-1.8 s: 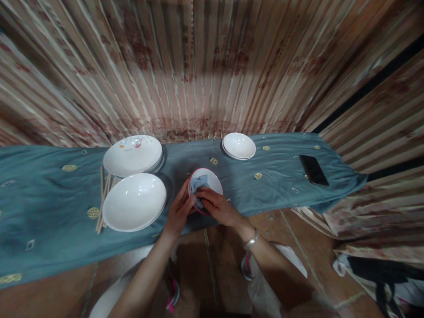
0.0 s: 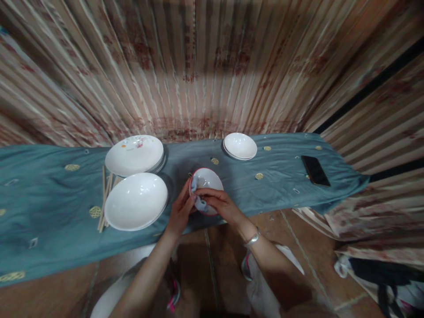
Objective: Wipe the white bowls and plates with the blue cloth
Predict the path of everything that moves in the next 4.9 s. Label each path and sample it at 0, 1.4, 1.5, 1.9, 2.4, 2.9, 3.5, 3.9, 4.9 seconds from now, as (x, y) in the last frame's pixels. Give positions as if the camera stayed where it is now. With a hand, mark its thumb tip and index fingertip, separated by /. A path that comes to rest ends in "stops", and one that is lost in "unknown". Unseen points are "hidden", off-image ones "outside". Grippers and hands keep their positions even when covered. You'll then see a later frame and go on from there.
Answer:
blue cloth: (197, 193) (214, 185) (213, 187) (207, 197) (202, 185) (211, 181) (208, 196) (199, 194) (216, 180)
right hand: (202, 200)/(194, 197) (218, 196)/(208, 191) (218, 198)/(208, 196) (212, 204)/(201, 206) (204, 198)/(194, 187) (212, 197)/(201, 188) (215, 204)/(205, 207) (203, 202)/(196, 195) (219, 185)/(211, 178)

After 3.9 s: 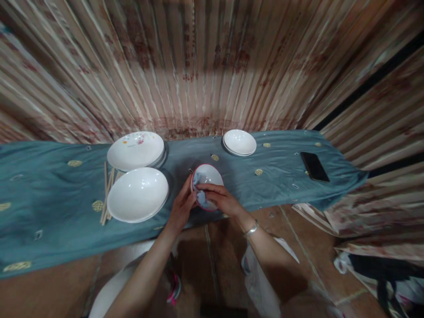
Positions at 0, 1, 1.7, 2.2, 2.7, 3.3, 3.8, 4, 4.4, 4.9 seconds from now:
blue cloth: (199, 188) (216, 176) (210, 198) (202, 193) (217, 191) (232, 178) (224, 168) (207, 177) (196, 179) (199, 169)
left hand: (198, 189)/(192, 175) (201, 192)/(193, 175) (200, 191)/(192, 175) (192, 188)/(192, 175) (199, 193)/(185, 173) (204, 196)/(208, 194) (204, 186)/(207, 187) (202, 185)/(203, 185) (197, 187)/(200, 186) (192, 185)/(199, 183)
right hand: (202, 195)/(196, 189) (219, 181)/(211, 173) (215, 200)/(204, 202) (195, 204)/(193, 196) (208, 200)/(211, 200) (227, 181)/(225, 181) (228, 178)/(223, 169) (211, 197)/(203, 180) (201, 193)/(197, 173) (208, 177)/(202, 162)

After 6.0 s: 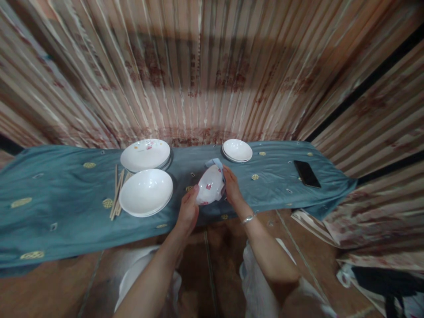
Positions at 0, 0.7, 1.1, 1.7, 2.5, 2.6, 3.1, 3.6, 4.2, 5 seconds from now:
small white bowl with red rim and red motifs: (210, 185) (205, 188) (200, 191) (201, 190) (206, 185) (208, 185) (212, 183) (204, 182) (199, 182) (198, 180)
blue cloth: (216, 164) (211, 166) (198, 177) (205, 170) (219, 170) (220, 169) (217, 164) (215, 171) (215, 177) (199, 188)
left hand: (199, 184)/(205, 186) (198, 187)/(199, 182) (194, 190)/(198, 187) (193, 183)/(197, 184) (192, 182)/(194, 186) (193, 182)/(196, 185) (201, 184)/(202, 185) (194, 177)/(200, 174) (187, 179)/(193, 173) (187, 179)/(194, 174)
right hand: (223, 169)/(217, 166) (218, 173)/(212, 163) (201, 195)/(193, 180) (207, 187)/(203, 172) (222, 178)/(218, 169) (223, 175)/(218, 168) (224, 168)/(218, 160) (220, 171)/(214, 166) (210, 189)/(216, 176) (203, 205)/(194, 191)

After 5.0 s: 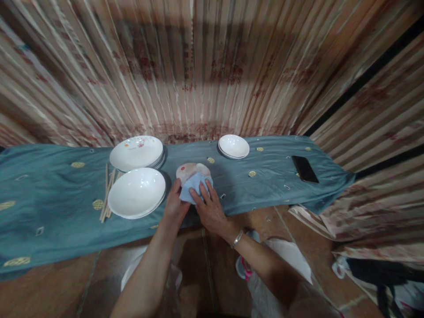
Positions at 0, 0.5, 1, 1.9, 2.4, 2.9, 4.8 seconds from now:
small white bowl with red rim and red motifs: (192, 178) (200, 176) (208, 185) (207, 180) (198, 181) (195, 181) hidden
blue cloth: (194, 187) (193, 180) (205, 160) hidden hidden (214, 177) (205, 164)
left hand: (181, 177)/(188, 172) (195, 183)/(195, 174) (202, 185)/(205, 187) (197, 182)/(200, 185) (185, 178)/(190, 172) (181, 179)/(188, 172) unknown
right hand: (198, 205)/(189, 190) (197, 198)/(188, 184) (211, 173)/(205, 161) unknown

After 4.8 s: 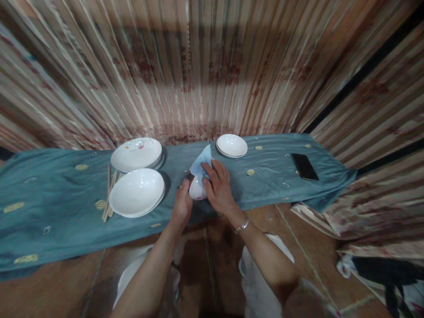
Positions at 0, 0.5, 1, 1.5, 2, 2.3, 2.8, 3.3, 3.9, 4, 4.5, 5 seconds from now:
small white bowl with red rim and red motifs: hidden (202, 183) (202, 180) (194, 181) (190, 181) stops
blue cloth: (202, 163) (212, 161) (212, 168) (212, 174) (209, 178) (205, 185) (191, 192) (186, 184) (199, 178) (199, 180) (194, 187) (195, 180)
right hand: (206, 180)/(202, 165) (216, 170)/(211, 161) unknown

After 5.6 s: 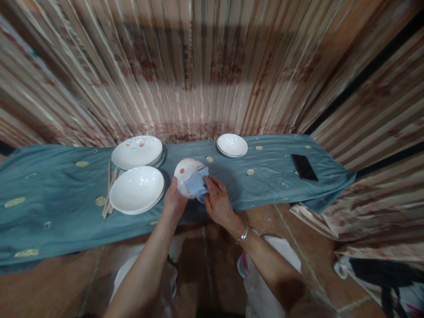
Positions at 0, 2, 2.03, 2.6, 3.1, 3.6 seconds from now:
small white bowl with red rim and red motifs: (189, 178) (193, 177) (193, 177) (204, 170) (206, 176) (216, 171)
blue cloth: (197, 184) (207, 182) (207, 183) (211, 187) (221, 187) (226, 192)
right hand: (208, 195)/(203, 176) (205, 196)/(210, 178) (204, 197)/(209, 179) (213, 190)/(208, 191) (220, 179)/(218, 181) (229, 178)/(226, 180)

